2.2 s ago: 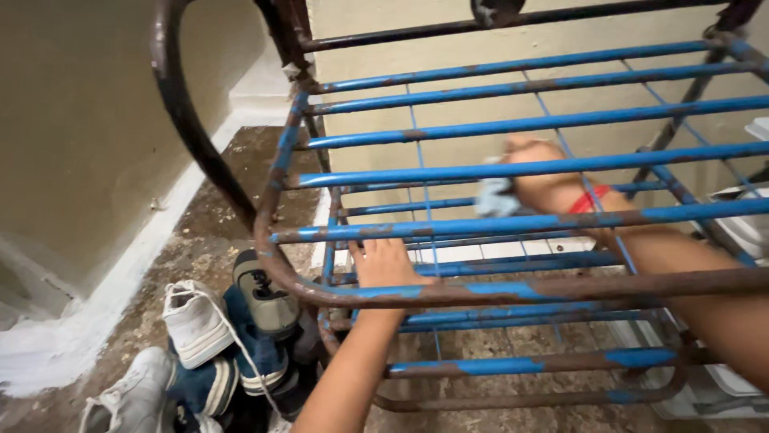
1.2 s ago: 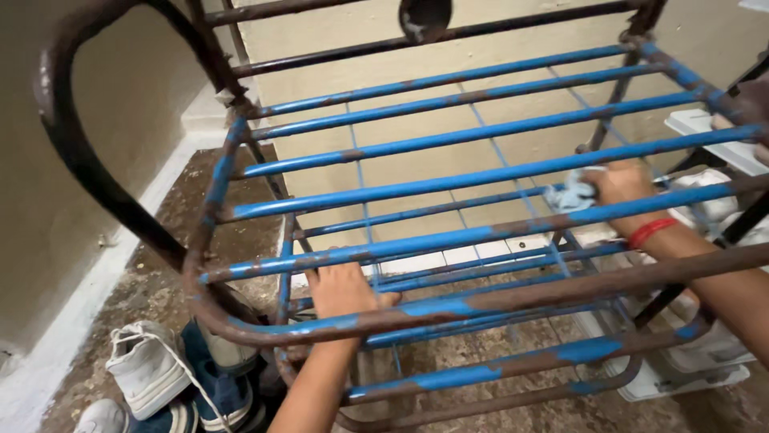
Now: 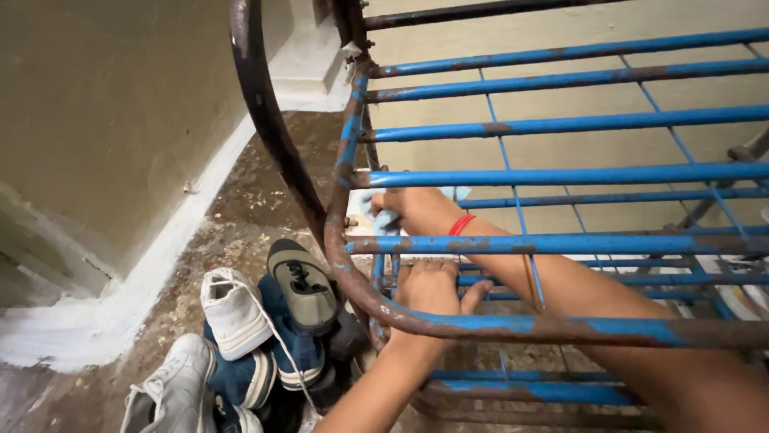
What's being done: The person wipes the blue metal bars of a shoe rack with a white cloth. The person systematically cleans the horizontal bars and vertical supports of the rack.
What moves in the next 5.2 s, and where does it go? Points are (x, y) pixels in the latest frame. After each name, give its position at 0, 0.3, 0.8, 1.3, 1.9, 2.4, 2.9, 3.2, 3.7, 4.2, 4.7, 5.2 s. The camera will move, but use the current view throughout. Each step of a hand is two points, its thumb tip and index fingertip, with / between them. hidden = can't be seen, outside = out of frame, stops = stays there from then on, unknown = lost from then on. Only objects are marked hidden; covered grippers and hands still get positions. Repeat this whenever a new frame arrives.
pale blue-white cloth: (384, 216) (453, 210) (417, 216) (411, 204) (463, 227) (482, 235) (433, 234) (501, 239) (429, 255) (421, 241) (479, 239) (426, 248)
left hand: (489, 285)/(454, 262) (485, 285)/(452, 280) (487, 285)/(449, 284) (494, 277)/(470, 253) (488, 281)/(417, 222) (484, 280)/(389, 198) (463, 272)/(393, 225) (482, 282)/(380, 207) (465, 276)/(380, 224) (462, 274)/(385, 222) (478, 281)/(384, 216) (470, 277)/(392, 228)
right hand: (398, 216)/(375, 207) (466, 209)/(440, 208) (434, 217)/(410, 215) (392, 266)/(380, 246) (432, 253)/(425, 238) (493, 253)/(488, 244) (413, 246)/(406, 241) (507, 244)/(500, 240) (433, 246)/(428, 244) (428, 246)/(425, 245) (483, 246)/(481, 243) (431, 248)/(429, 244)

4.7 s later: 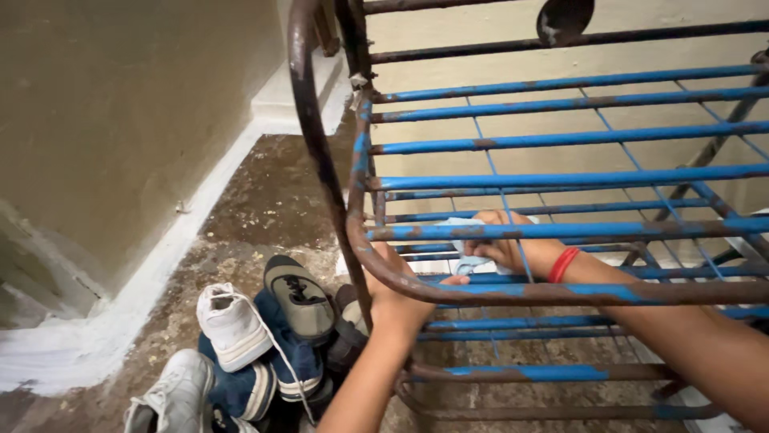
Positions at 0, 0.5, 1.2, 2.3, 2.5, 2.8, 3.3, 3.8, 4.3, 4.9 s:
pale blue-white cloth: (466, 247) (419, 254) (408, 210) (455, 241) (507, 233) (380, 223) (446, 223) (388, 216) (447, 224) (385, 220)
left hand: (466, 283)/(381, 224) (459, 281)/(388, 236) (457, 279)/(372, 225) (471, 286)/(386, 216) (473, 284)/(381, 207) (463, 278)/(385, 223) (470, 287)/(380, 230) (468, 278)/(386, 221) (465, 278)/(378, 216) (453, 272)/(394, 234)
right hand: (470, 253)/(468, 250) (423, 254)/(421, 251) (394, 229)/(384, 226) (470, 257)/(467, 255) (507, 243)/(506, 242) (391, 237)/(385, 229) (460, 236)/(448, 232) (407, 229)/(390, 212) (459, 220)/(452, 215) (395, 225)/(391, 210)

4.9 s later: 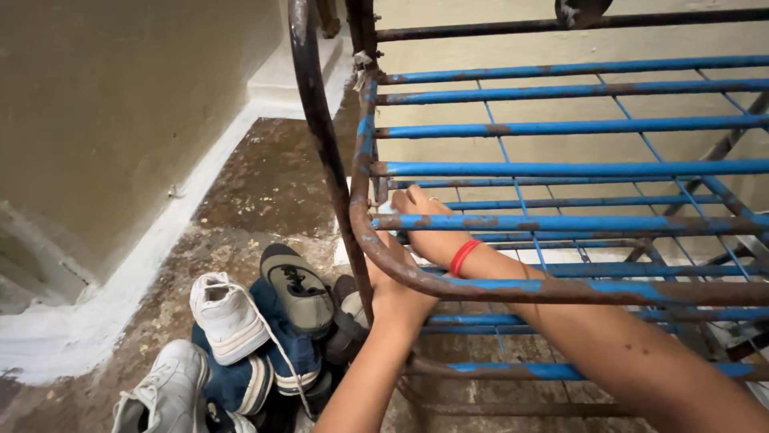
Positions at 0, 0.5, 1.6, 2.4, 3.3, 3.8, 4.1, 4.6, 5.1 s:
pale blue-white cloth: (389, 212) (540, 207) outside (698, 245) (683, 246) (721, 271) (701, 254) (677, 236) (768, 234)
left hand: (459, 267)/(399, 227) (466, 275)/(392, 219) (494, 287)/(436, 222) (670, 304)/(630, 248) (663, 304)/(629, 252) (666, 299)/(628, 247) (668, 298)/(630, 246) (665, 295)/(634, 243) (664, 297)/(625, 242)
right hand: (399, 217)/(395, 201) (537, 196)/(541, 186) outside (704, 256)/(702, 231) (692, 248)/(690, 227) (737, 281)/(743, 267) (710, 252)/(716, 221) (713, 246)/(715, 231) outside

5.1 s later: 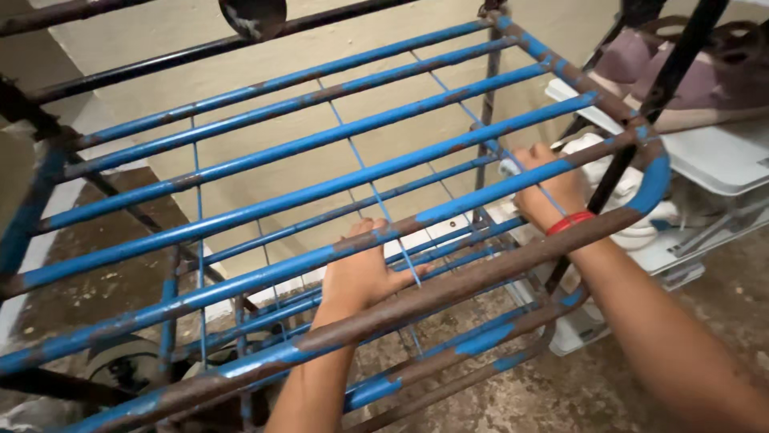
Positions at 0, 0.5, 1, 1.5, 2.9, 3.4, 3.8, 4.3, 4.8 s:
pale blue-white cloth: (509, 172) (466, 222) (502, 171) (473, 212) (472, 213) (461, 212) (451, 211) (501, 183) (460, 205)
left hand: (429, 270)/(393, 226) (430, 268)/(390, 232) (430, 268)/(387, 234) (428, 268)/(394, 231) (430, 271)/(405, 228) (432, 272)/(404, 228) (431, 271)/(403, 228) (431, 271)/(389, 232) (430, 268)/(409, 222)
right hand: (517, 168)/(517, 153) (475, 231)/(478, 223) (512, 180)/(514, 164) (466, 197)/(465, 178) (472, 204)/(470, 185) (515, 175)/(510, 166) (452, 214)/(441, 190) (509, 177)/(504, 163) (463, 201)/(456, 178)

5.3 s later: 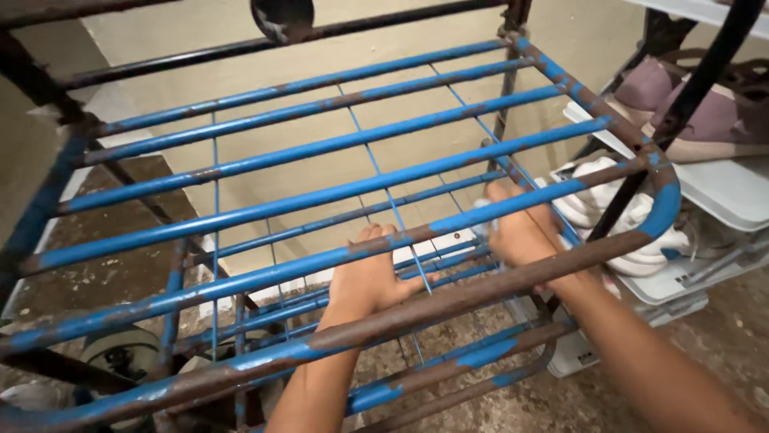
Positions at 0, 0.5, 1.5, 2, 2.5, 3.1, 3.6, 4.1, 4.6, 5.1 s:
pale blue-white cloth: (483, 216) (527, 188) (499, 198) (521, 183) (457, 225) (483, 215) (519, 192) (464, 221) (465, 240) (521, 187)
right hand: (488, 213)/(488, 190) (524, 189)/(525, 173) (504, 204)/(504, 189) (519, 192)/(517, 169) (462, 231)/(459, 211) (478, 212)/(473, 198) (522, 187)/(516, 167) (466, 224)/(454, 208) (480, 250)/(466, 228) (539, 196)/(541, 183)

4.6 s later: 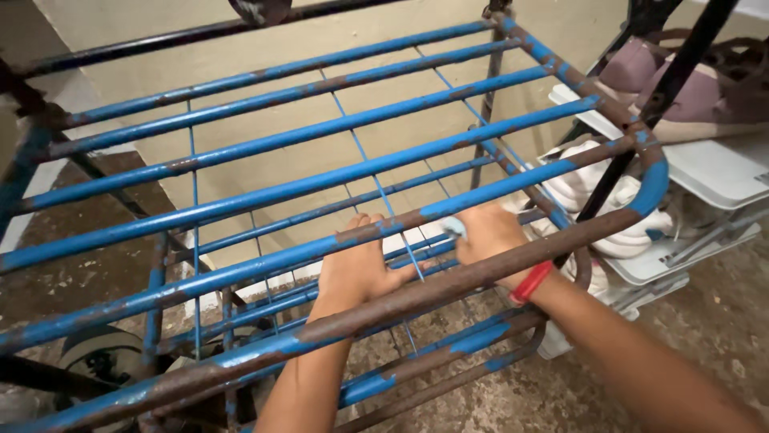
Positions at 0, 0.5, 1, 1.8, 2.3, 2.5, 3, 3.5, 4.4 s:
pale blue-white cloth: (453, 226) (508, 171) (462, 212) (471, 209) (495, 169) (458, 209) (492, 176) (463, 199) (532, 144)
left hand: (427, 266)/(386, 228) (431, 268)/(387, 232) (430, 268)/(395, 229) (428, 267)/(403, 225) (428, 263)/(399, 222) (426, 265)/(406, 219) (423, 264)/(397, 223) (419, 262)/(387, 220) (423, 262)/(389, 219)
right hand: (468, 235)/(453, 214) (525, 180)/(528, 166) (463, 210)/(464, 195) (466, 207)/(466, 189) (500, 181)/(504, 169) (458, 208)/(457, 189) (508, 185)/(509, 166) (463, 191)/(460, 167) (516, 161)/(531, 141)

